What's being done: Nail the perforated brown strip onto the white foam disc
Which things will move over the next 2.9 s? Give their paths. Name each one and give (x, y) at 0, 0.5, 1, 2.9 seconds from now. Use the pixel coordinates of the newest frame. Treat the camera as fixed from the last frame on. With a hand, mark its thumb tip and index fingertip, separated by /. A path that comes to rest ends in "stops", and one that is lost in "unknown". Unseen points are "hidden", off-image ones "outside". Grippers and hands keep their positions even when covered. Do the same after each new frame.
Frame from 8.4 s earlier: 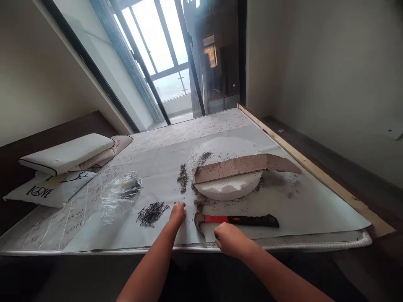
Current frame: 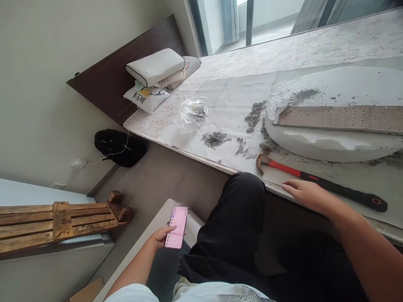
red and black claw hammer: (315, 180) (315, 180) (303, 166) hidden
smartphone: (176, 226) (169, 233) hidden hidden
left hand: (177, 227)/(183, 227) (173, 237)/(161, 236) unknown

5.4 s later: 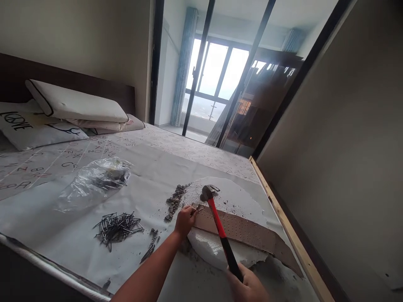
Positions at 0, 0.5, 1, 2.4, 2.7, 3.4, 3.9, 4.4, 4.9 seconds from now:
red and black claw hammer: hidden hidden (217, 239) (217, 241) (226, 251) (240, 271) (252, 270) (243, 255) (236, 243)
small metal nail: (196, 211) (196, 211) (196, 211) (187, 206) hidden hidden hidden hidden hidden
left hand: (196, 211)/(197, 215) (196, 211)/(197, 215) (197, 211)/(197, 216) (185, 203)/(186, 204) (162, 211)/(164, 210) (157, 262)/(159, 267) (202, 209)/(200, 209) (203, 207)/(203, 207) (202, 209)/(203, 211)

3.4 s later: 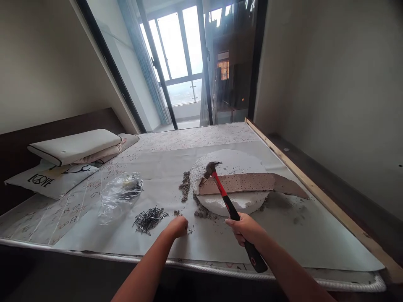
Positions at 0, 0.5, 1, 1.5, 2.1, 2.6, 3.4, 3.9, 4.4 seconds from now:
red and black claw hammer: (232, 211) (239, 207) (234, 201) (226, 195) (218, 199) (219, 197) (224, 192) (217, 202) (218, 202)
left hand: (182, 231)/(185, 234) (198, 183)/(198, 184) (202, 181)/(203, 181) (201, 183)/(204, 184) (201, 185)/(204, 186) (201, 185)/(204, 186) (201, 185)/(204, 187) (201, 187)/(204, 188) (192, 187)/(194, 186)
right hand: (222, 220)/(232, 222) (229, 214)/(238, 218) (228, 216)/(236, 218) (226, 215)/(232, 220) (218, 215)/(225, 220) (222, 218)/(227, 222) (223, 214)/(227, 218) (221, 219)/(226, 222) (223, 220)/(226, 222)

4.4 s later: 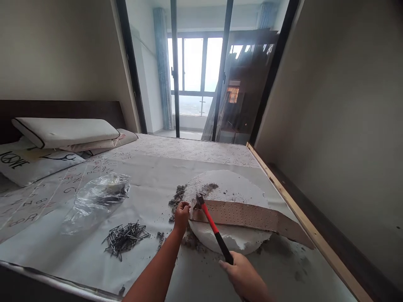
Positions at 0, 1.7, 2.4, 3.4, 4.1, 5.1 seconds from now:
red and black claw hammer: (218, 236) (248, 254) (249, 242) (234, 232) (224, 234) (222, 235)
right hand: (221, 262)/(225, 266) (244, 274)/(242, 265) (249, 272)/(245, 264) (236, 273)/(238, 268) (228, 269)/(233, 271) (228, 269)/(233, 269)

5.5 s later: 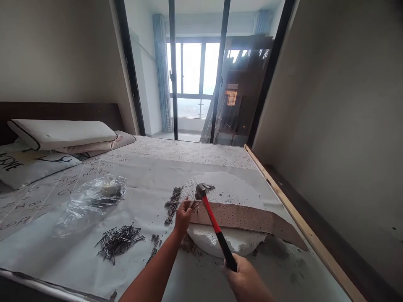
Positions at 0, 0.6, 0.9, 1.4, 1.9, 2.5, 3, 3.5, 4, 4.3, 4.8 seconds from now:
red and black claw hammer: (219, 234) (225, 246) (232, 247) (238, 264) (235, 266) (235, 261) (235, 261) (232, 261) (235, 264) (238, 256) (241, 240)
small metal nail: hidden hidden hidden hidden hidden hidden hidden (182, 228) (190, 218) (197, 208) (202, 206)
left hand: (191, 209)/(193, 202) (170, 212)/(172, 210) (156, 225)/(156, 224) (151, 262)/(146, 262) (158, 263)/(159, 262) (164, 260)/(166, 260) (170, 247)/(170, 249) (182, 233)/(182, 232) (190, 218)/(189, 217) (197, 206)/(198, 208) (203, 207)/(205, 207)
right hand: (221, 271)/(227, 273) (217, 266)/(224, 268) (225, 262)/(231, 263) (229, 264)/(228, 272) (234, 299)/(239, 297) (258, 272)/(259, 283) (262, 262)/(255, 258) (242, 277)/(253, 293) (237, 285)/(236, 298) (241, 269)/(231, 273) (239, 278)/(241, 279)

